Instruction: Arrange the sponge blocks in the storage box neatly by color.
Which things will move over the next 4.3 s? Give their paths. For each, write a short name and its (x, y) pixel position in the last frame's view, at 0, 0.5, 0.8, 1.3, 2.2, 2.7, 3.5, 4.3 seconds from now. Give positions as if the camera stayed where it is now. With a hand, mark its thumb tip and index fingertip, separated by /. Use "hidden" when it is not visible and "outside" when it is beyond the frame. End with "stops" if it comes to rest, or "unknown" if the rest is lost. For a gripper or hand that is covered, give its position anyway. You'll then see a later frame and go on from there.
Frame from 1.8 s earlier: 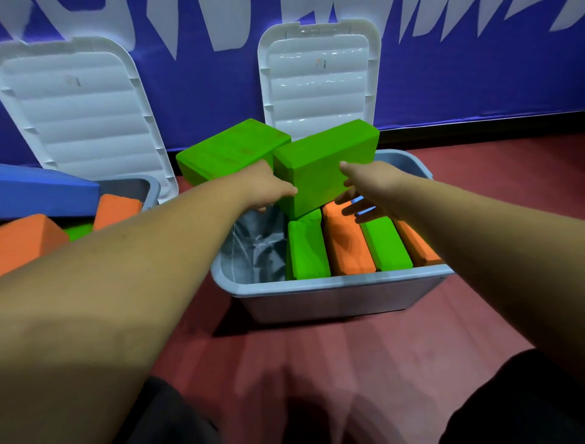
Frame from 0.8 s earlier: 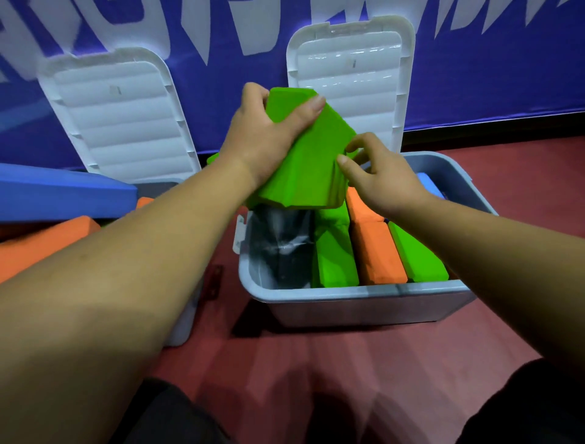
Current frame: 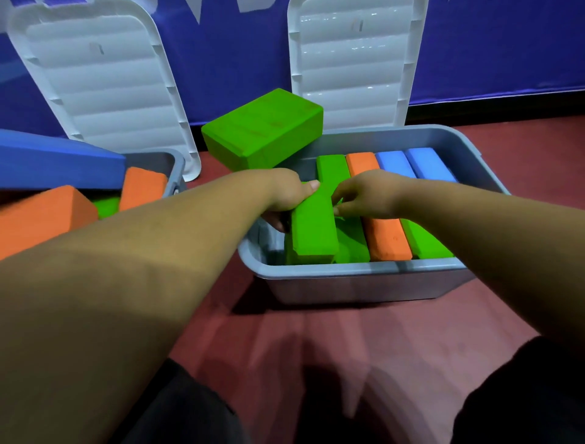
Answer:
green sponge block: (313, 224) (299, 236) stops
green sponge block: (263, 130) (263, 130) (263, 130) (263, 130) (300, 114) (322, 104) (300, 153) (302, 176)
left hand: (320, 182)/(296, 206) (307, 210)/(283, 228) (305, 214)/(282, 227) (301, 195)/(280, 197) (323, 138)/(290, 109) (314, 75)/(317, 63) (293, 128)/(297, 144) (295, 178)/(283, 176)
right hand: (335, 211)/(333, 204) (325, 206)/(316, 192) (333, 208)/(319, 203) (337, 187)/(324, 190) (330, 173)/(329, 148) (359, 96)/(353, 77) (319, 141)/(315, 160) (315, 185)/(310, 174)

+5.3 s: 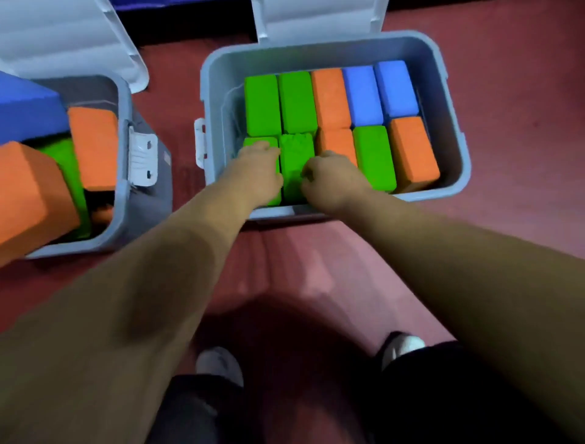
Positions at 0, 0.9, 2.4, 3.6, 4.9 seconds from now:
blue sponge block: (27, 108) (27, 108) (27, 108) (27, 108) outside
left hand: (275, 182)/(269, 164) outside outside outside outside
right hand: (307, 182)/(311, 181) outside outside outside outside

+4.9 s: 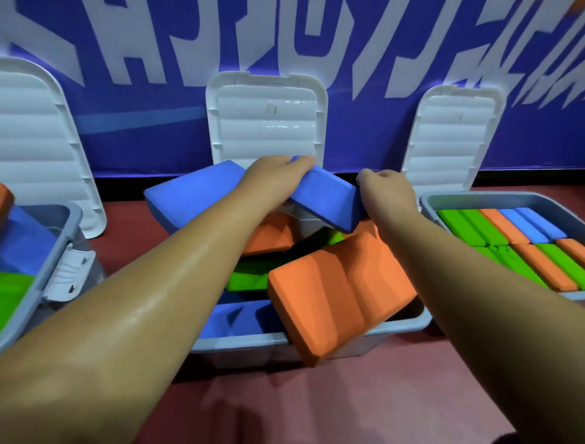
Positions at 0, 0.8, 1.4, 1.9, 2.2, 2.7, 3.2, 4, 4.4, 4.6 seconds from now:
blue sponge block: (322, 194) (198, 165) (199, 174) (188, 196) stops
orange sponge block: (271, 233) (271, 233) (271, 233) (275, 231) (276, 230) (291, 216) (286, 216) (256, 108) (177, 123) (160, 143)
orange sponge block: (343, 291) (343, 291) (343, 291) (343, 291) (343, 291) (343, 299) (362, 311) (315, 222) (251, 153) (239, 115)
left hand: (311, 155)/(302, 180) (140, 153)/(143, 161) (143, 170)/(133, 157) (271, 251)/(267, 217) (269, 259)/(266, 212) (297, 231)/(283, 201) (295, 227)/(278, 200) (223, 81)/(207, 107) (134, 97)/(128, 126) (131, 100)/(129, 131)
right hand: (366, 180)/(365, 190) (215, 177)/(222, 191) (224, 199)/(226, 209) (306, 206)/(301, 215) (319, 231)/(312, 235) (316, 292)/(313, 251) (322, 300)/(321, 278) (332, 187)/(323, 204) (292, 137)/(275, 161) (283, 111)/(277, 149)

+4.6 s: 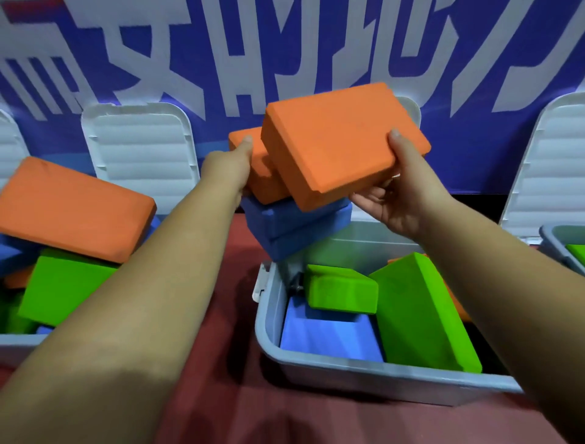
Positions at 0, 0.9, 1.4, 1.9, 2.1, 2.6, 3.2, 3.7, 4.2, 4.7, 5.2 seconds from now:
orange sponge block: (265, 167) (275, 181) (288, 177) stops
orange sponge block: (343, 142) (297, 133) (297, 160) stops
green sponge block: (341, 289) (341, 289) (341, 289) (341, 289) (354, 296) (354, 274) (355, 267) (357, 259) (357, 243) stops
green sponge block: (422, 316) (422, 316) (422, 316) (422, 316) (419, 310) (419, 310) (417, 287) (402, 279) (353, 309) (349, 306) (347, 311)
left hand: (250, 133)/(242, 157) (242, 159)/(246, 178) (270, 263)/(271, 276) (350, 292)/(343, 265) (348, 326)/(344, 281) (334, 273)/(360, 258) (355, 271)/(349, 239) (332, 259)/(341, 239) (376, 326)/(372, 283) (399, 316)/(408, 272) (426, 299)/(417, 257)
right hand: (387, 136)/(375, 172) (326, 136)/(317, 170) (328, 209)/(328, 227) (414, 260)/(420, 269) (430, 287)/(445, 291) (415, 293)/(426, 286) (406, 262)/(434, 267) (415, 246)/(443, 258) (397, 273)/(411, 308) (466, 261)/(479, 268) (442, 272)/(478, 265)

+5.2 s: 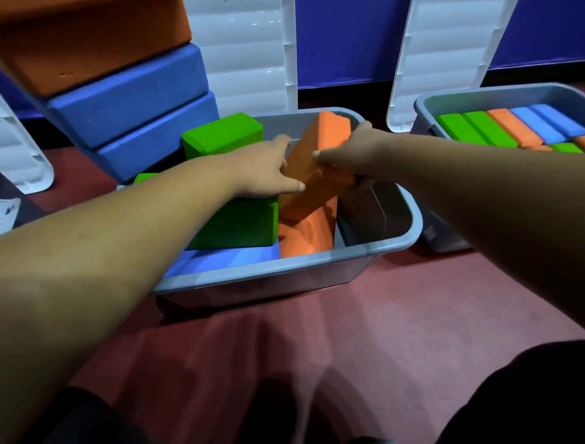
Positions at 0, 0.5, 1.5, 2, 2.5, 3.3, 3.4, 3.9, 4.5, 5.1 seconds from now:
orange sponge block: (315, 167) (291, 162) (286, 105) (182, 137) (148, 159) (256, 119) (272, 115) (271, 100) (238, 127) (223, 144)
left hand: (303, 188)/(293, 146) (311, 173)/(291, 121) (218, 80)/(216, 96) (133, 130)/(123, 153) (181, 151)/(171, 129) (291, 150)/(283, 163) (292, 146)/(290, 154) (290, 143)/(282, 132) (291, 145)/(285, 140) (291, 146)/(284, 140)
right hand: (316, 155)/(353, 143) (347, 177)/(330, 175) (311, 94)/(309, 125) (252, 96)/(257, 115) (263, 111)/(264, 121) (322, 187)/(323, 193) (314, 201)/(322, 198) (308, 218)/(316, 209) (301, 218)/(315, 208) (304, 221)/(304, 215)

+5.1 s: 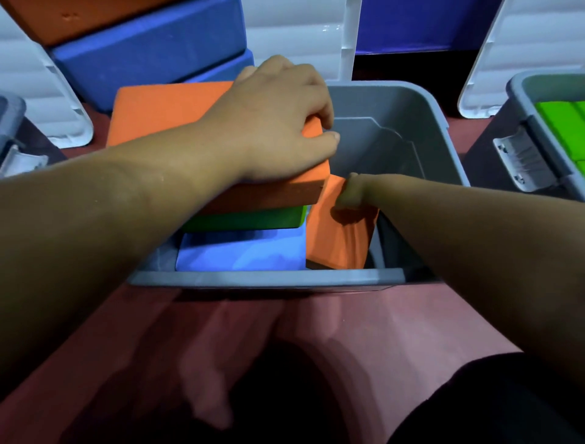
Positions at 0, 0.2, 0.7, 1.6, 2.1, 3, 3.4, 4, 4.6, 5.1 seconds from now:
green sponge block: (245, 219) (245, 219) (245, 219) (245, 219) (245, 219) (245, 219) (245, 219) (245, 219) (245, 219) (240, 191)
orange sponge block: (218, 145) (217, 143) (214, 146) (237, 165) (307, 82) (424, 79) (400, 116) (385, 141) (377, 141) (346, 171)
orange sponge block: (341, 224) (342, 222) (349, 217) (382, 226) (384, 221) (384, 221) (384, 221) (395, 222) (391, 222) (382, 224)
left hand: (337, 133)/(329, 122) (334, 131)/(329, 123) (334, 135)/(328, 129) (305, 209)/(311, 87) (394, 143)/outside (400, 104)/(419, 53) (401, 131)/(399, 130) (407, 235)/(370, 183) (387, 205)/(368, 186) (228, 234)/(227, 144)
right hand: (338, 216)/(339, 209) (332, 195)/(355, 187) (337, 190)/(363, 159) (362, 204)/(399, 190) (386, 63)/(378, 117) (481, 45)/(465, 34) (435, 103)/(427, 92) (411, 145)/(404, 127) (395, 153)/(393, 146) (321, 153)/(337, 177)

